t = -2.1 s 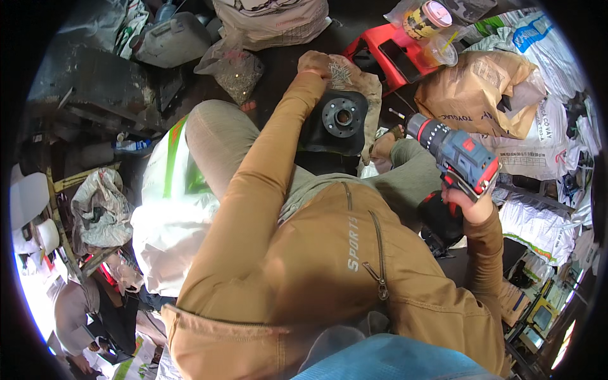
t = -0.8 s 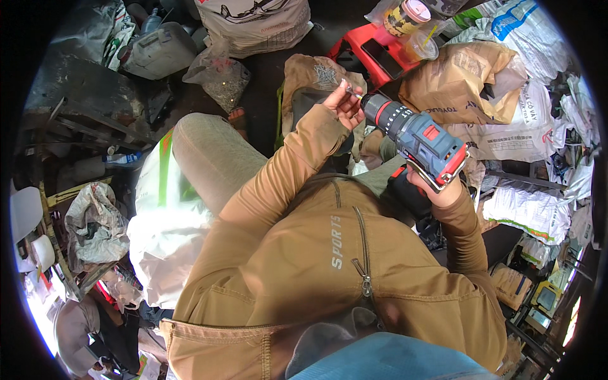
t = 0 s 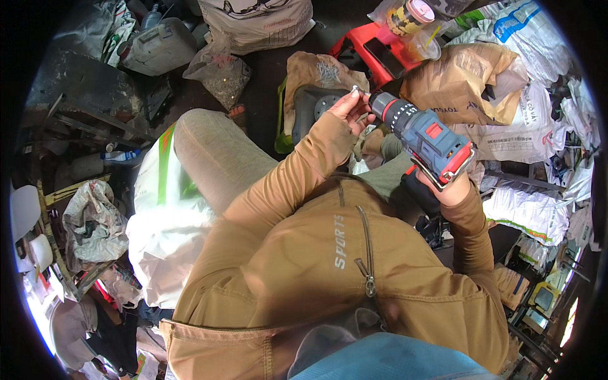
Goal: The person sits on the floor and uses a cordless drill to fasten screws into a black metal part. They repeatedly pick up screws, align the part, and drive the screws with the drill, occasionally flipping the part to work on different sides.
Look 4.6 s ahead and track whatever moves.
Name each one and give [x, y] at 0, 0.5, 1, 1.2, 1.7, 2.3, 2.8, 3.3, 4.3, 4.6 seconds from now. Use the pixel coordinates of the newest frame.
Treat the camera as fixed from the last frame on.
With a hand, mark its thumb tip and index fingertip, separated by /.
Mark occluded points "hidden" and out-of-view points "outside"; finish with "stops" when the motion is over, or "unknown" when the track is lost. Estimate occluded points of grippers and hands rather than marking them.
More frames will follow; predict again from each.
blue and red cordless drill: [431, 142] [436, 141] [442, 143] [443, 142] [420, 131] [390, 127] [393, 128] [387, 127] [395, 179] [395, 179]
black horn-shaped part with round flange: [315, 112] [315, 112] [315, 112] [315, 112] [330, 119] [332, 117] [332, 113] [332, 112] [382, 111] [473, 143]
small silver screw: [357, 89] [357, 93] [360, 96] [361, 98] [351, 119] hidden hidden hidden hidden hidden
left hand: [354, 91]/[362, 96] [354, 101]/[353, 88] [352, 103]/[360, 91] [352, 105]/[362, 93] [315, 138]/[313, 84] [333, 135]/[333, 97] [336, 132]/[335, 100] [337, 129]/[336, 101] [365, 121]/[383, 93] [431, 134]/[470, 103]
right hand: [418, 173]/[416, 149] [419, 176]/[417, 154] [426, 180]/[422, 159] [429, 181]/[425, 158] [422, 166]/[417, 139] [400, 146]/[393, 133] [392, 139]/[386, 132] [386, 138]/[386, 132] [421, 204]/[424, 173] [470, 163]/[466, 151]

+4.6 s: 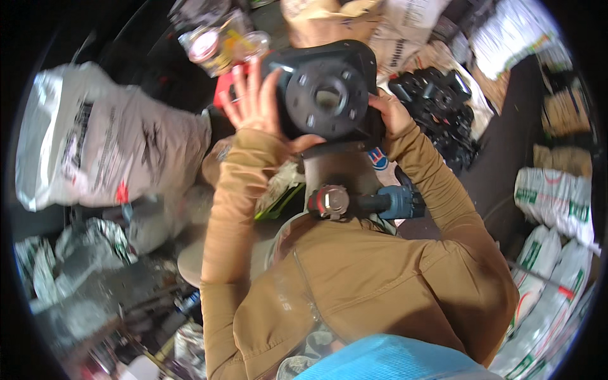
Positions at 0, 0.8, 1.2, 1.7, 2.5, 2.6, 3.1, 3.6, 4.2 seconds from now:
black horn-shaped part: hidden hidden hidden hidden [55, 225] [113, 216] [256, 207] [264, 193] [258, 189]
large white printed sack: [109, 141] [109, 141] [112, 132] [125, 125] [145, 184] stops
left hand: [301, 131]/[275, 77] [240, 197]/[233, 185] [222, 158]/[202, 141] [159, 154]/[159, 157] [119, 227]/[123, 180] [127, 247]/[133, 194] [241, 199]/[254, 199] [248, 186]/[244, 196] [218, 328]/[215, 324]
right hand: [369, 96]/[357, 90] [229, 28]/[216, 27] [50, 123]/[50, 116] [70, 107]/[70, 96] [91, 185]/[77, 216] [153, 215]/[134, 236] [272, 199]/[255, 182] [262, 191]/[255, 176] [271, 183]/[257, 165]

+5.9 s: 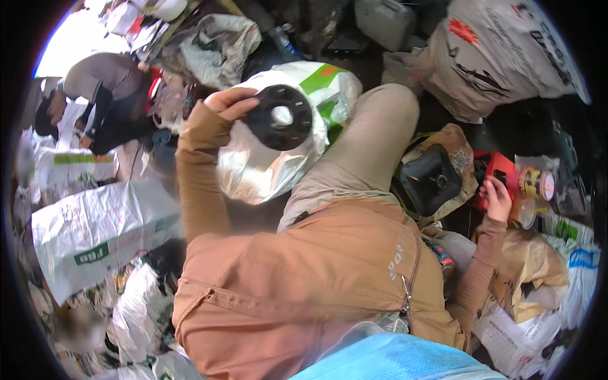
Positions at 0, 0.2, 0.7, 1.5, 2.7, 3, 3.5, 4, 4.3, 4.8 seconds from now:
blue and red cordless drill: [442, 256] [442, 256] [442, 256] [442, 256] [442, 256] [442, 256] [433, 266] [485, 290] [512, 259] [509, 250]
round black flange with holes: [281, 117] [438, 136] [469, 167] [432, 183] [435, 179] [436, 180] [446, 181] stops
left hand: [255, 110]/[259, 105] [424, 112]/[426, 110] [462, 153]/[460, 151] [428, 171]/[423, 169] [430, 166]/[427, 164] [434, 161]/[428, 157] [447, 148]/[446, 146] [474, 155]/[475, 152] [468, 182]/[470, 181] [464, 188]/[485, 169]
right hand: [487, 184]/[486, 177] [468, 178]/[464, 166] [478, 191]/[486, 182] [437, 190]/[435, 189] [440, 186]/[439, 183] [447, 186]/[445, 186] [411, 298]/[420, 292] [440, 306]/[450, 297] [469, 277]/[478, 261] [468, 279]/[478, 260]

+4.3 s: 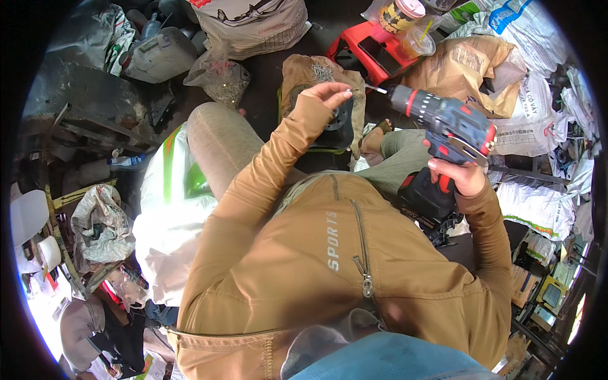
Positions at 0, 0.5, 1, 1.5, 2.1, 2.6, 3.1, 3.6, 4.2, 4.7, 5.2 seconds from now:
blue and red cordless drill: [454, 123] [447, 124] [437, 123] [393, 96] [379, 96] [377, 92] [373, 96] [373, 70] [348, 58] [357, 56] [383, 69]
black horn-shaped part: [331, 123] [331, 123] [331, 123] [325, 115] [324, 115] [322, 112] [322, 111] [323, 112] [320, 107] [321, 108] [325, 115]
round black flange with holes: [336, 115] [336, 114] [335, 113] [335, 112] [335, 113] [335, 113] [335, 111] [333, 109] [335, 107] [331, 98] [330, 109]
small silver screw: [350, 90] [354, 98] [352, 103] hidden hidden hidden hidden hidden hidden hidden hidden
left hand: [347, 95]/[348, 91] [349, 106]/[345, 72] [346, 112]/[351, 78] [343, 132]/[331, 88] [340, 130]/[332, 93] [341, 131]/[334, 95] [341, 131]/[333, 94] [342, 129]/[331, 92] [344, 131]/[331, 94] [345, 107]/[321, 87] [329, 77]/[329, 71]
right hand: [435, 165]/[427, 142] [436, 167]/[426, 143] [434, 161]/[425, 132] [403, 125]/[399, 118] [392, 117]/[388, 108] [393, 107]/[385, 102] [390, 108]/[385, 104] [384, 97]/[384, 96] [358, 80]/[360, 81] [366, 81]/[368, 81] [389, 100]/[383, 85]

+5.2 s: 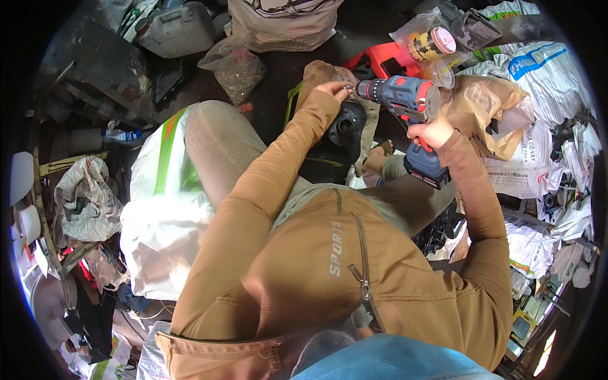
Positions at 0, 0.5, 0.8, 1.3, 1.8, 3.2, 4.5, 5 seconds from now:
blue and red cordless drill: [409, 98] [422, 114] [423, 116] [416, 112] [388, 113] [377, 114] [418, 151] [410, 149]
small silver screw: [348, 88] [356, 98] [357, 102] hidden hidden hidden hidden hidden
left hand: [351, 92]/[351, 85] [354, 103]/[355, 96] [354, 105]/[355, 99] [325, 101]/[323, 92] [333, 150]/[332, 110] [337, 143]/[338, 112] [339, 131]/[348, 88] [340, 135]/[349, 94]
right hand: [408, 130]/[404, 113] [420, 147]/[416, 129] [421, 149]/[417, 131] [419, 146]/[411, 129] [399, 141]/[396, 136] [386, 130]/[379, 120] [409, 186]/[408, 157] [407, 178]/[405, 155]

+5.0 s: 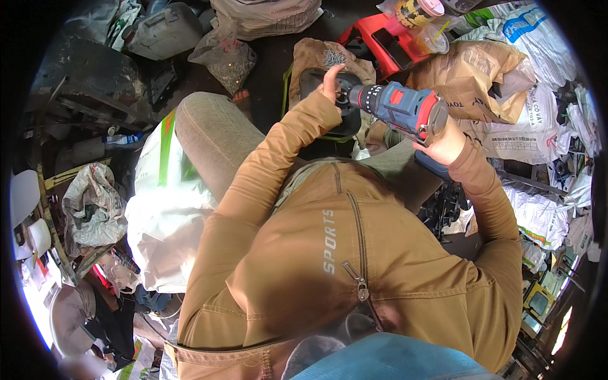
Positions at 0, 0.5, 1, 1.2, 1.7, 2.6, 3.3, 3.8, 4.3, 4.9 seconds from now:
blue and red cordless drill: [409, 110] [407, 106] [395, 108] [399, 113] [397, 119] [380, 69] [377, 70] [408, 74] [426, 115] [428, 105]
small silver screw: [339, 93] [350, 107] hidden hidden hidden hidden hidden hidden hidden hidden
left hand: [336, 106]/[340, 64] [319, 128]/[312, 80] [343, 123]/[334, 82] [344, 121]/[336, 85] [344, 119]/[335, 86] [344, 121]/[332, 83] [317, 112]/[314, 80] [340, 71]/[341, 66] [342, 64]/[341, 60] [347, 58]/[351, 65]
right hand: [410, 141]/[404, 117] [422, 137]/[413, 123] [406, 128]/[399, 116] [400, 125]/[396, 117] [402, 130]/[404, 126] [389, 93]/[391, 94] [388, 95]/[389, 95] [418, 106]/[412, 95] [419, 154]/[419, 124] [414, 143]/[416, 120]

